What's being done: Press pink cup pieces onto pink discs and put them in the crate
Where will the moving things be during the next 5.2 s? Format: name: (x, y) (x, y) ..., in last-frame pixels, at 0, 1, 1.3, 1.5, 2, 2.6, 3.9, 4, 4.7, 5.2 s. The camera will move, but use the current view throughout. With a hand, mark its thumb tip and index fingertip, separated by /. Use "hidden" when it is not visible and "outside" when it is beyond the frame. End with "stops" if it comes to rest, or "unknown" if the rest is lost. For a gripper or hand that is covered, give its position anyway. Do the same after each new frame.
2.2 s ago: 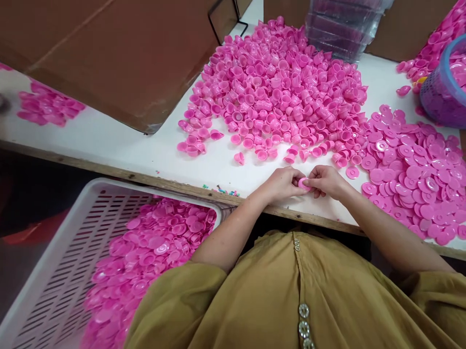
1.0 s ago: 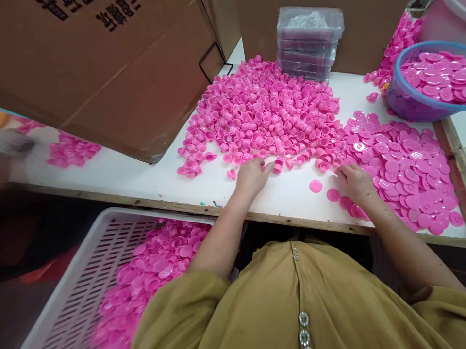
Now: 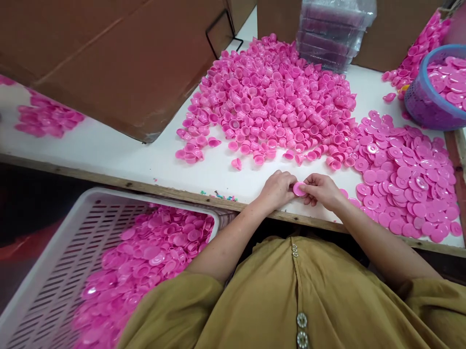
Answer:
pink cup piece: (296, 188) (239, 202) hidden hidden hidden hidden hidden hidden hidden hidden
pink disc: (299, 189) (242, 200) hidden hidden hidden hidden hidden hidden hidden hidden
pink disc: (342, 184) (342, 184) (342, 184) (342, 184) (310, 189) (317, 184) (318, 186) (318, 187) (341, 185) (331, 185)
pink cup piece: hidden hidden hidden (340, 170) (313, 185) (311, 189) (309, 190) (308, 189) hidden hidden
left hand: (301, 192)/(294, 191) (249, 206)/(250, 196) (198, 211)/(194, 205) (301, 187)/(304, 181) (298, 188)/(301, 181) (309, 184)/(310, 182) (317, 195)/(315, 188) (318, 195)/(315, 189) (312, 192)/(309, 186) (304, 189)/(298, 181)
right hand: (296, 186)/(303, 187) (330, 172)/(332, 167) (337, 169)/(337, 169) (339, 173)/(339, 172) (314, 182)/(310, 182) (306, 183)/(315, 181) (304, 186)/(316, 186) (304, 186)/(316, 187) (337, 170)/(336, 171) (353, 164)/(350, 153)

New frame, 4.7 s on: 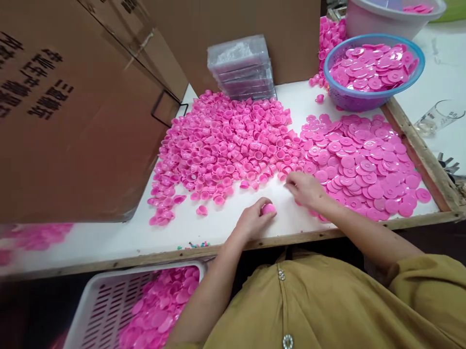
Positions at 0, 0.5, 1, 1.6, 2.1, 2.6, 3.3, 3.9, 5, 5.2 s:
handful of pink cup pieces: (163, 213) (163, 213) (163, 213) (163, 213) (163, 202) (243, 212) (247, 212) (247, 212) hidden hidden
pink cup piece: hidden hidden hidden hidden hidden hidden (297, 213) (283, 203) (281, 201) (231, 232)
pink disc: hidden (302, 201) (302, 201) (302, 201) (302, 201) (302, 201) (307, 190) (292, 195) (282, 199) (233, 230)
left hand: (274, 213)/(272, 207) (267, 212)/(262, 206) (266, 213)/(260, 206) (158, 325)/(146, 325) (178, 201)/(172, 194) (246, 195)/(244, 190) (297, 214)/(299, 206) (285, 205)/(285, 199) (285, 207)/(285, 202) (236, 237)/(241, 229)
right hand: (287, 185)/(288, 186) (306, 171)/(303, 160) (306, 173)/(305, 168) unknown

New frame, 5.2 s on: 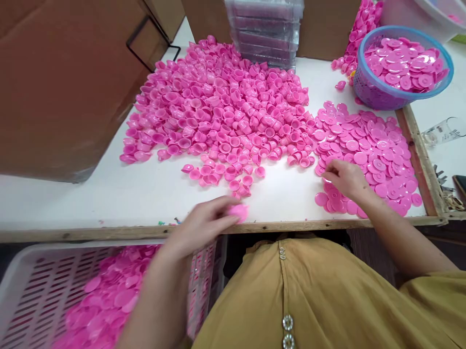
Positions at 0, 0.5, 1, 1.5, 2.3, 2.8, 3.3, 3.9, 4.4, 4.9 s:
pink cup piece: hidden hidden (291, 191) (287, 190) (286, 191) (287, 188) (191, 237) hidden hidden hidden
pink disc: hidden (322, 176) (313, 187) (291, 190) (290, 191) (289, 186) (195, 234) hidden hidden hidden
pink disc: hidden hidden hidden hidden hidden hidden (321, 176) (319, 177) (312, 187) (290, 189)
left hand: (242, 219)/(244, 211) (252, 182)/(257, 178) (293, 186)/(295, 186) (293, 192)/(290, 193) (290, 194)/(288, 192) (290, 194)/(286, 189) (202, 239)/(204, 231) (253, 181)/(255, 177) (294, 187)/(296, 184) (292, 193)/(289, 190)
right hand: (321, 176)/(325, 177) (325, 178)/(328, 175) (310, 186)/(312, 184) (286, 189)/(296, 187) (284, 190)/(295, 187) (282, 190)/(294, 186) (332, 164)/(334, 156) (316, 177)/(317, 173) (307, 184)/(313, 183) (284, 187)/(294, 187)

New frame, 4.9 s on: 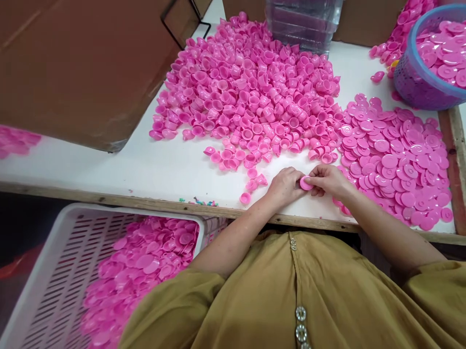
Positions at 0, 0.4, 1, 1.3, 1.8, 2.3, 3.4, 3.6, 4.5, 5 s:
pink disc: hidden hidden hidden hidden hidden (342, 166) (302, 183) stops
left hand: (309, 187)/(305, 183) (308, 187)/(303, 185) (306, 189)/(303, 179) (301, 189)/(302, 187) (189, 218)/(184, 211) (285, 182)/(284, 180) (305, 186)/(301, 185) (303, 193)/(302, 183) (304, 190)/(298, 183) (303, 191)/(302, 187)
right hand: (302, 180)/(311, 181) (302, 183)/(311, 180) (297, 182)/(309, 178) (337, 162)/(338, 163) (354, 156)/(348, 155) (346, 164)/(343, 167) (298, 184)/(307, 179) (296, 187)/(305, 180) (296, 185)/(304, 179) (309, 176)/(315, 176)

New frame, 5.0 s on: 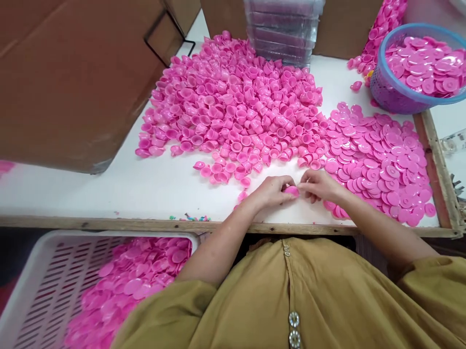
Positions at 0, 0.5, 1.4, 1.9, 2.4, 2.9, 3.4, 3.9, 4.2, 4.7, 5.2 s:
pink cup piece: hidden hidden hidden (321, 207) (284, 186) (286, 188) (286, 190) (288, 185) (285, 192) hidden hidden
pink disc: hidden (325, 176) (320, 179) (329, 171) (308, 184) (290, 188) (290, 190) (289, 183) (287, 190) hidden hidden
pink cup piece: hidden hidden (237, 209) (237, 209) (237, 209) (237, 209) (237, 209) (237, 209) (237, 209) (237, 209) (263, 192)
right hand: (299, 183)/(304, 183) (330, 172)/(333, 171) (317, 176)/(321, 175) (330, 165)/(333, 166) (304, 183)/(309, 181) (286, 187)/(295, 184) (284, 187)/(293, 184) (282, 189)/(294, 186) (302, 175)/(305, 176) (324, 173)/(329, 164) (326, 171)/(327, 168)

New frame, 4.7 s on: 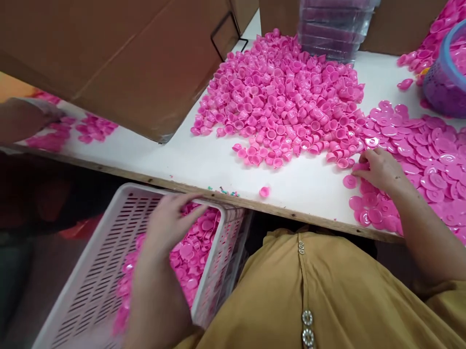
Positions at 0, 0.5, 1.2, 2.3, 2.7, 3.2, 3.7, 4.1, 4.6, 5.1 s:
pink cup piece: (264, 192) (290, 179) (309, 187) (304, 185) (308, 184) (299, 186) hidden hidden hidden hidden
pink disc: hidden (359, 171) (333, 183) (306, 183) (311, 184) (302, 185) hidden hidden hidden hidden
pink cup piece: hidden hidden hidden hidden hidden hidden hidden (316, 186) (317, 184) (307, 182)
pink disc: hidden hidden hidden hidden hidden hidden hidden hidden (344, 182) (313, 181)
left hand: (222, 200)/(218, 192) (286, 183)/(287, 182) (309, 188)/(310, 186) (310, 194)/(304, 189) (314, 192)/(307, 184) (306, 188)/(303, 186) (200, 203)/(195, 197) (297, 180)/(299, 175) (317, 189)/(323, 182) (312, 189)/(311, 185)
right hand: (354, 171)/(360, 163) (358, 167)/(359, 165) (327, 180)/(335, 181) (303, 186)/(311, 185) (306, 184)/(315, 183) (323, 173)/(327, 170) (323, 175)/(323, 172) (328, 175)/(325, 176) (343, 181)/(353, 184) (317, 185)/(313, 187)

